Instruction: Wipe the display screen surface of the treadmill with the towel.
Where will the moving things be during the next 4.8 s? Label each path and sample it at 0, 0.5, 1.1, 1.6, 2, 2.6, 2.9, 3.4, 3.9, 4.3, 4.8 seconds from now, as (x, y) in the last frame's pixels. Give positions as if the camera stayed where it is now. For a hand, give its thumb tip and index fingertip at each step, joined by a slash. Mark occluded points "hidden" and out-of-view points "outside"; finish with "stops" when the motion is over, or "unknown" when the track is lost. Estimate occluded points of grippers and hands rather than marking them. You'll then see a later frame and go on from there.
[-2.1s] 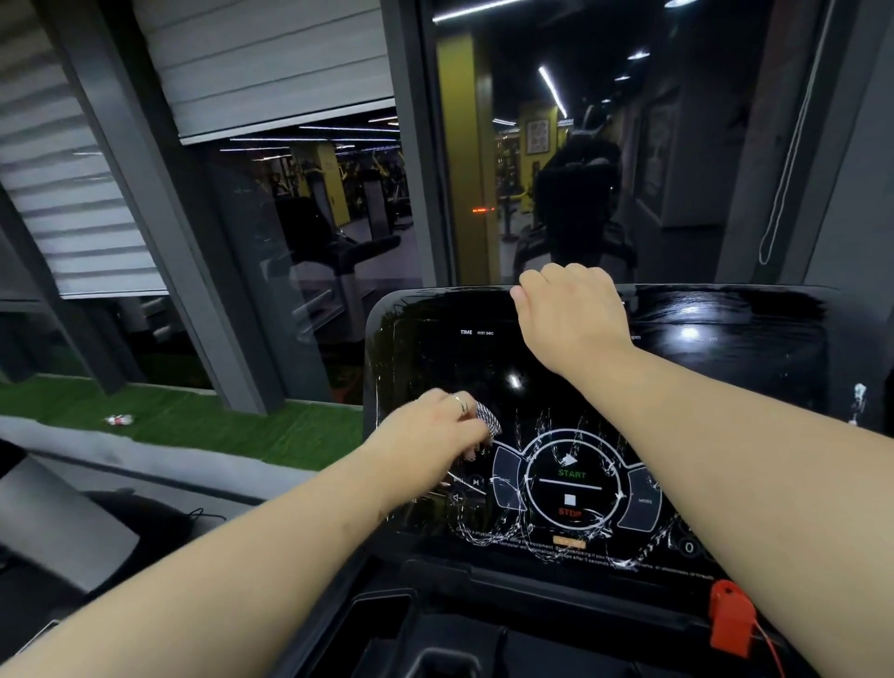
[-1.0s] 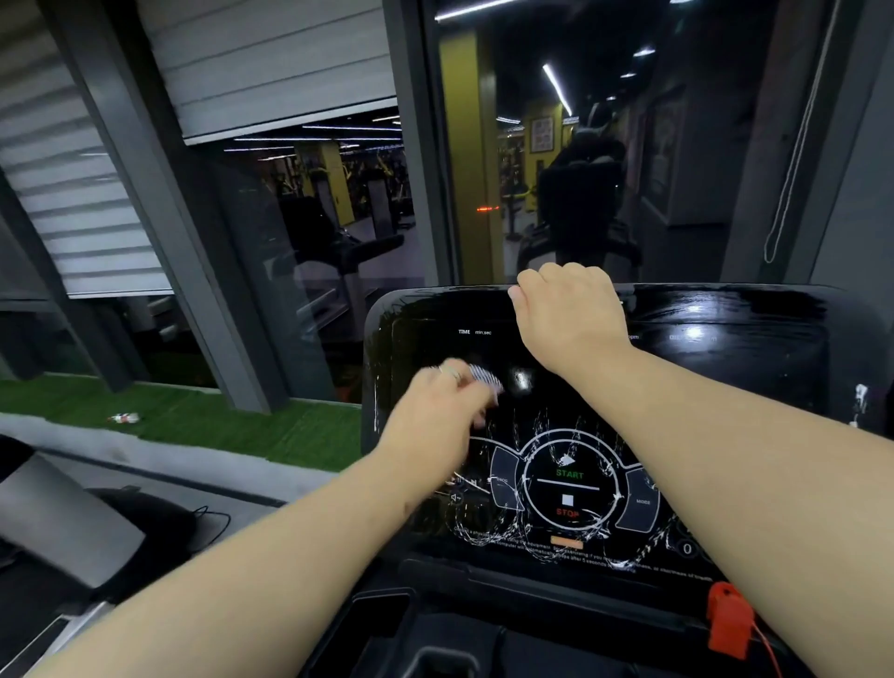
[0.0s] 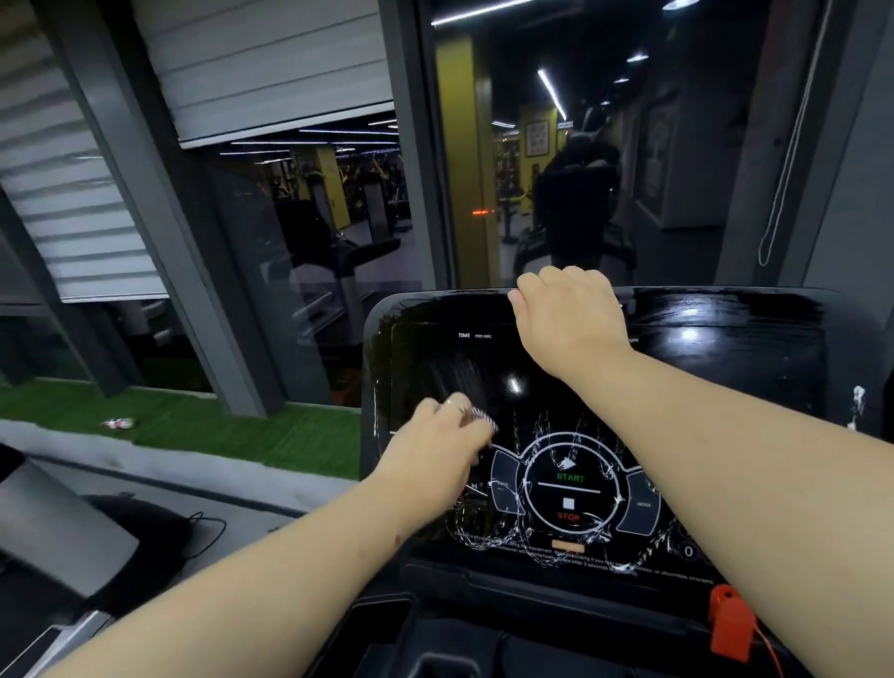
pink towel with striped trim: (481, 421) (456, 352) (451, 399) (468, 389) (427, 345) (472, 364) (432, 418) (431, 409) (408, 370) (410, 337) (427, 337)
left hand: (461, 444)/(483, 431) (435, 358)/(431, 351) (442, 428)/(451, 417) (458, 396)/(461, 389) (411, 355)/(415, 357) (460, 372)/(470, 364) (421, 418)/(415, 427) (411, 419)/(425, 429) (388, 381)/(397, 396) (397, 365)/(415, 369) (407, 368)/(430, 371)

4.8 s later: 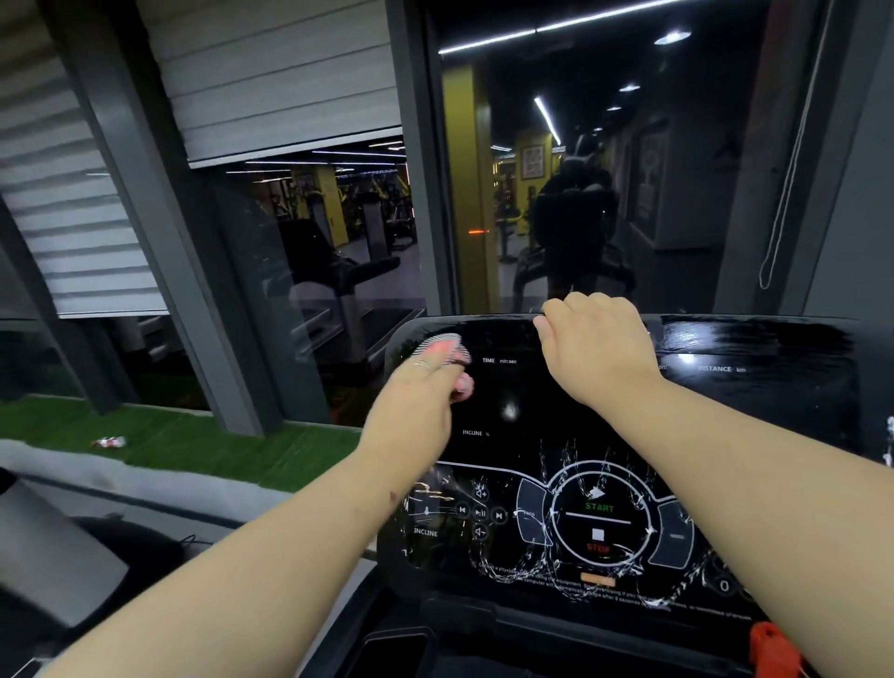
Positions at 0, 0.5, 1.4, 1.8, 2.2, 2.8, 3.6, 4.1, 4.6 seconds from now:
pink towel with striped trim: (451, 362) (475, 360) (437, 410) (439, 444) (454, 444) (453, 369) (459, 385) (502, 386) (466, 372)
left hand: (431, 394)/(454, 397) (454, 393)/(480, 386) (413, 436)/(432, 443) (414, 481)/(439, 486) (426, 477)/(450, 486) (462, 407)/(468, 353) (447, 352)/(459, 363) (514, 406)/(511, 354) (464, 383)/(476, 366)
right hand: (545, 314)/(562, 328) (546, 313)/(564, 328) (546, 315)/(563, 328) (545, 315)/(563, 328) (544, 315)/(560, 328) (486, 355)/(470, 323) (496, 273)/(492, 306) (438, 237)/(468, 284) (486, 260)/(493, 291)

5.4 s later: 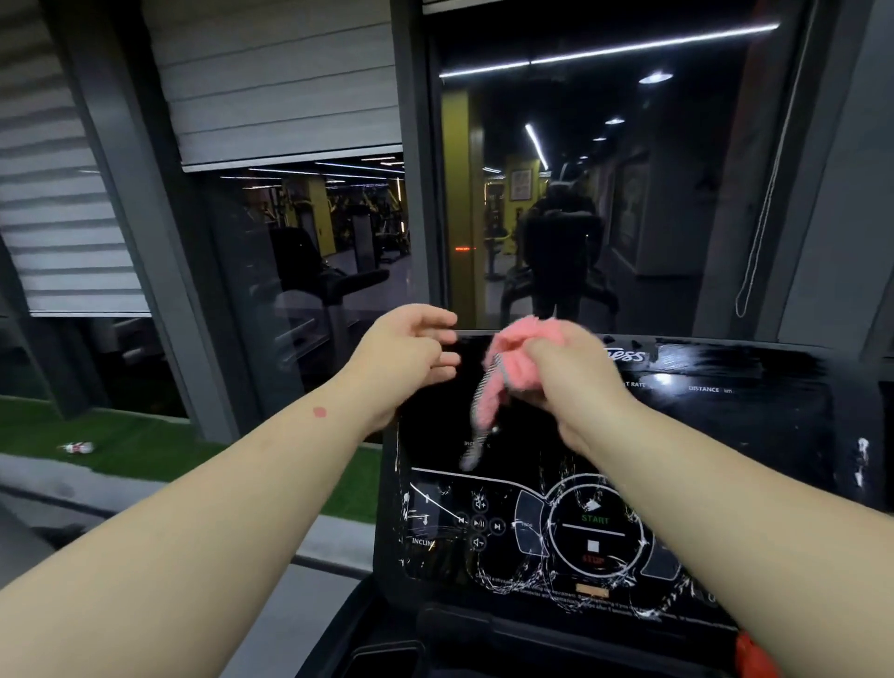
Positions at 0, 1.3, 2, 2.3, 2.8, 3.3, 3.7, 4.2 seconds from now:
pink towel with striped trim: (513, 361) (468, 362) (452, 407) (442, 440) (446, 437) (446, 441) (457, 397) (406, 452)
left hand: (427, 357)/(452, 322) (388, 368)/(433, 321) (388, 356)/(440, 319) stops
right hand: (528, 366)/(500, 340) (497, 406)/(471, 375) (446, 439)/(459, 378) (443, 459)/(423, 411) (441, 432)/(433, 389) (470, 425)/(455, 422) (484, 386)/(472, 372) (447, 454)/(425, 454)

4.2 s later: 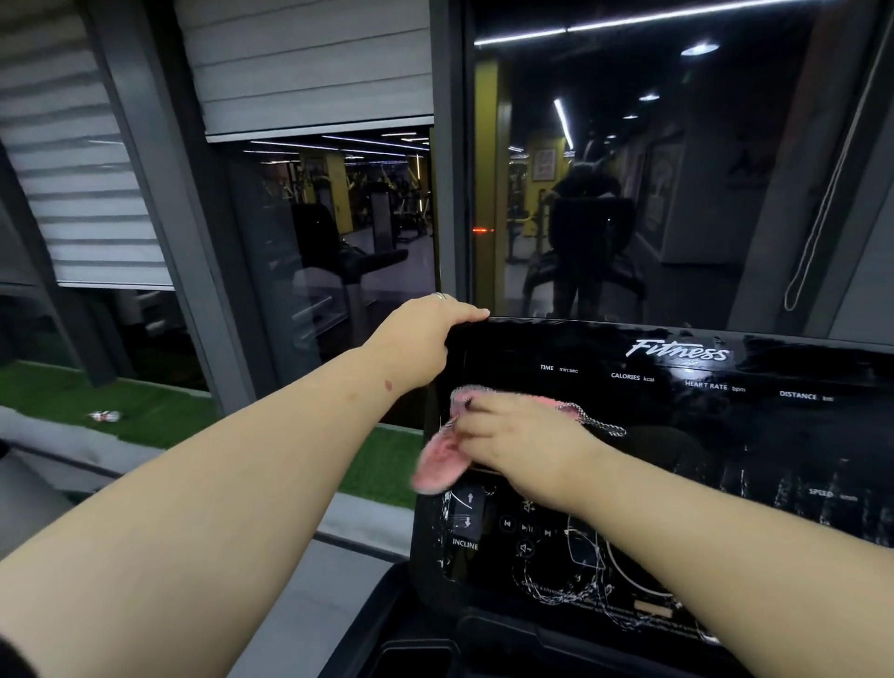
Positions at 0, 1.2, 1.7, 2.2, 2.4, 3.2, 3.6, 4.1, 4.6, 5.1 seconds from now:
pink towel with striped trim: (450, 447) (452, 443) (430, 458) (434, 491) (446, 462) (428, 490) (440, 501) (448, 510) (514, 510) (571, 412)
left hand: (429, 341)/(484, 303) (427, 346)/(486, 303) (426, 348)/(487, 305) (516, 323)/(535, 300) (519, 326)/(534, 310) stops
right hand: (496, 452)/(469, 450) (477, 461)/(451, 450) (459, 479)/(450, 457) (480, 515)/(456, 512) (461, 474)/(452, 479) (450, 497)/(434, 498) (444, 544)/(440, 544) (482, 511)/(473, 520) (537, 495)/(542, 507) (592, 405)/(575, 408)

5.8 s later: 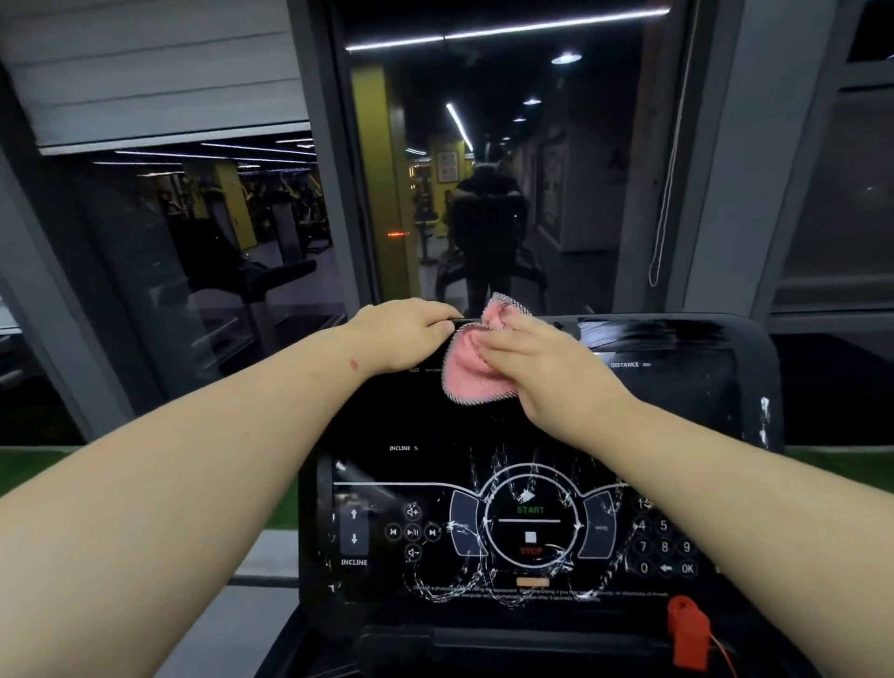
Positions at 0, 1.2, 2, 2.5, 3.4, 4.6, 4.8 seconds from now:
pink towel with striped trim: (476, 362) (543, 460) (629, 470) (643, 407) (591, 476) (595, 418) (524, 466)
left hand: (449, 316)/(465, 315) (451, 324)/(453, 315) (500, 340)/(503, 305) stops
right hand: (526, 366)/(489, 354) (572, 470)/(545, 447) (653, 496)/(628, 467) (645, 402)/(649, 401) (600, 493)/(587, 481) (635, 415)/(614, 403) (564, 515)/(542, 480)

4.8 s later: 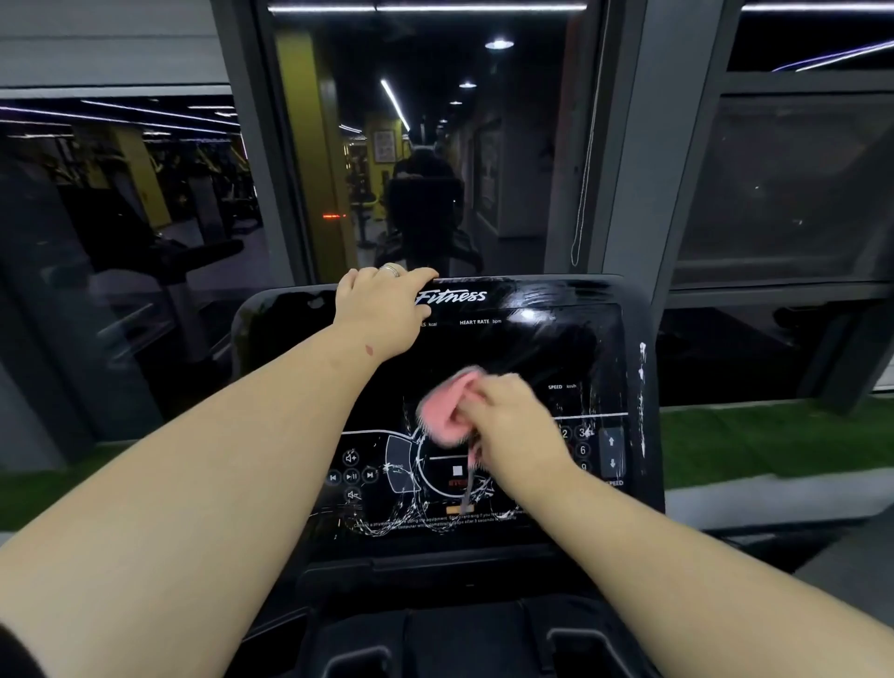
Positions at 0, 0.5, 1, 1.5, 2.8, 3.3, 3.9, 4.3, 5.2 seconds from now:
pink towel with striped trim: (450, 411) (434, 449) (432, 404) (410, 384) (410, 425) (433, 455) (432, 432) (458, 460) (435, 493)
left hand: (426, 299)/(429, 266) (424, 300)/(429, 267) (425, 300)/(429, 269) (403, 305)/(425, 275) (390, 431)/(409, 410) (418, 492)/(425, 465) (400, 452)/(430, 441) (420, 477)/(459, 464) (394, 523)/(426, 497)
right hand: (484, 450)/(465, 421) (459, 458)/(440, 451) (457, 407)/(442, 397) (452, 382)/(429, 360) (441, 310)/(435, 269) stops

